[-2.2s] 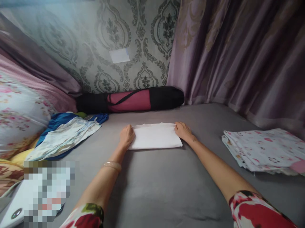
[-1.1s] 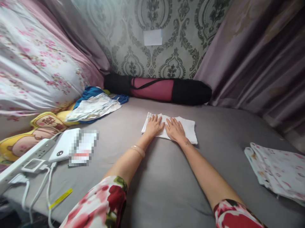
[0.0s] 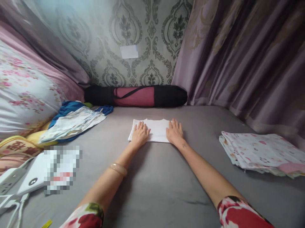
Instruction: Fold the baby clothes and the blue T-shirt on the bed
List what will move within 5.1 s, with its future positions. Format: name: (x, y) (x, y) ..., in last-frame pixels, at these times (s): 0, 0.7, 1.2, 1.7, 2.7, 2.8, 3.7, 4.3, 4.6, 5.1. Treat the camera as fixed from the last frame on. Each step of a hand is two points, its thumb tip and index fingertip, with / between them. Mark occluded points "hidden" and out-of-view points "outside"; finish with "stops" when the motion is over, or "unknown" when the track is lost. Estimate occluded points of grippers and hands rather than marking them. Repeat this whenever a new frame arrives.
plain white baby garment: (156, 130) (156, 130) (156, 130) (156, 130) (156, 130) (156, 130) (155, 131) (157, 125) (156, 143) (156, 143)
left hand: (149, 129)/(146, 125) (152, 128)/(151, 127) (152, 124)/(150, 119) (150, 125)/(146, 120) (142, 125)/(135, 122) (142, 125)/(135, 122) (139, 123)/(141, 121) (133, 123)/(136, 122) (129, 154)/(139, 151) (147, 140)/(149, 135)
right hand: (166, 129)/(168, 122) (155, 129)/(154, 126) (155, 126)/(154, 121) (156, 127)/(156, 121) (166, 125)/(172, 122) (166, 125)/(172, 122) (171, 123)/(170, 121) (182, 126)/(178, 125) (186, 151)/(176, 151) (168, 141)/(164, 134)

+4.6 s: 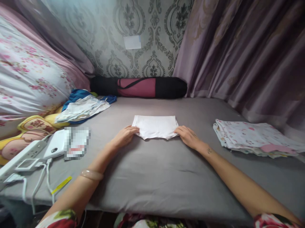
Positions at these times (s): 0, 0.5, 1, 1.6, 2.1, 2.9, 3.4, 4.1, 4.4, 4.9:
plain white baby garment: (155, 127) (156, 127) (156, 127) (156, 127) (156, 127) (157, 127) (155, 128) (175, 123) (220, 123) (268, 130)
left hand: (132, 135)/(141, 133) (148, 124)/(150, 120) (156, 123)/(155, 118) (153, 121)/(150, 117) (144, 120)/(139, 117) (136, 124)/(133, 126) (140, 125)/(134, 127) (161, 110)/(157, 111) (199, 107)/(195, 109) (240, 118)/(237, 116)
right hand: (182, 134)/(174, 134) (166, 125)/(163, 120) (157, 124)/(157, 119) (162, 122)/(162, 118) (167, 121)/(170, 117) (180, 124)/(178, 124) (174, 126)/(175, 126) (195, 123)/(196, 125) (248, 123)/(245, 123) outside/(302, 128)

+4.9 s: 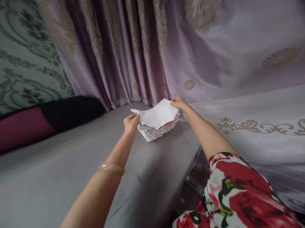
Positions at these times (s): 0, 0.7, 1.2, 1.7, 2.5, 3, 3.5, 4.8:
plain white baby garment: (157, 115) (161, 114) (159, 113) (27, 167) stops
left hand: (140, 116)/(140, 114) (146, 124)/(144, 124) (151, 128)/(147, 124) (148, 132)/(144, 129) (72, 176)/(77, 175) outside unknown
right hand: (172, 105)/(171, 105) (173, 105)/(172, 104) (174, 110)/(173, 110) (148, 121)/(147, 118) (102, 153)/(104, 156) (43, 191)/(48, 194) (41, 190)/(43, 194) (39, 192)/(42, 195)

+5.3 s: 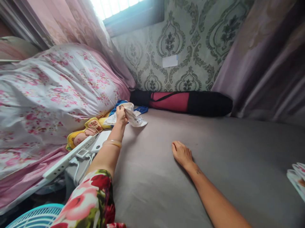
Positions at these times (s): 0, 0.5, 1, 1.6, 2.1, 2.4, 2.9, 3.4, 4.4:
baby tie top with blue trim: (132, 116) (159, 122) (184, 139) (188, 146) (193, 149) (195, 150) (201, 153) (201, 150) (201, 144)
left hand: (123, 103)/(122, 107) (168, 102)/(167, 104) (199, 115)/(195, 119) (188, 128)/(186, 130) (193, 135)/(194, 132) (200, 136)/(202, 137) (213, 140)/(207, 143) (193, 133)/(191, 136) (185, 124)/(188, 124)
right hand: (174, 145)/(172, 146) (172, 141)/(173, 135) unknown

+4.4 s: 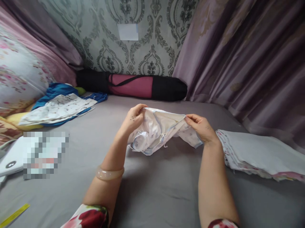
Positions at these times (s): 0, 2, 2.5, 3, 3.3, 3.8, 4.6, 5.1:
baby tie top with blue trim: (161, 129) (146, 132) (153, 128) (151, 144) (157, 127) (152, 120) hidden (146, 181)
left hand: (146, 111)/(149, 110) (116, 110)/(115, 110) (121, 104)/(122, 106) (124, 105)/(125, 105) (127, 101)/(127, 102) (128, 89)/(128, 93) unknown
right hand: (185, 118)/(183, 118) (191, 124)/(190, 123) (193, 120)/(187, 119) (188, 121)/(182, 119) (184, 105)/(183, 107) (184, 92)/(182, 96) unknown

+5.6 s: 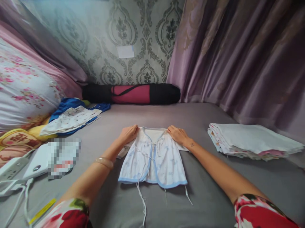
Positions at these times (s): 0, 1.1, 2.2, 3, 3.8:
baby tie top with blue trim: (153, 156) (151, 137) (150, 136) stops
left hand: (139, 129)/(137, 131) (140, 116)/(138, 118) (156, 124)/(155, 123) (154, 124)/(155, 120) (163, 127)/(162, 123)
right hand: (167, 131)/(169, 132) (161, 117)/(161, 117) (178, 128)/(182, 129) (186, 122)/(188, 118) (172, 120)/(170, 117)

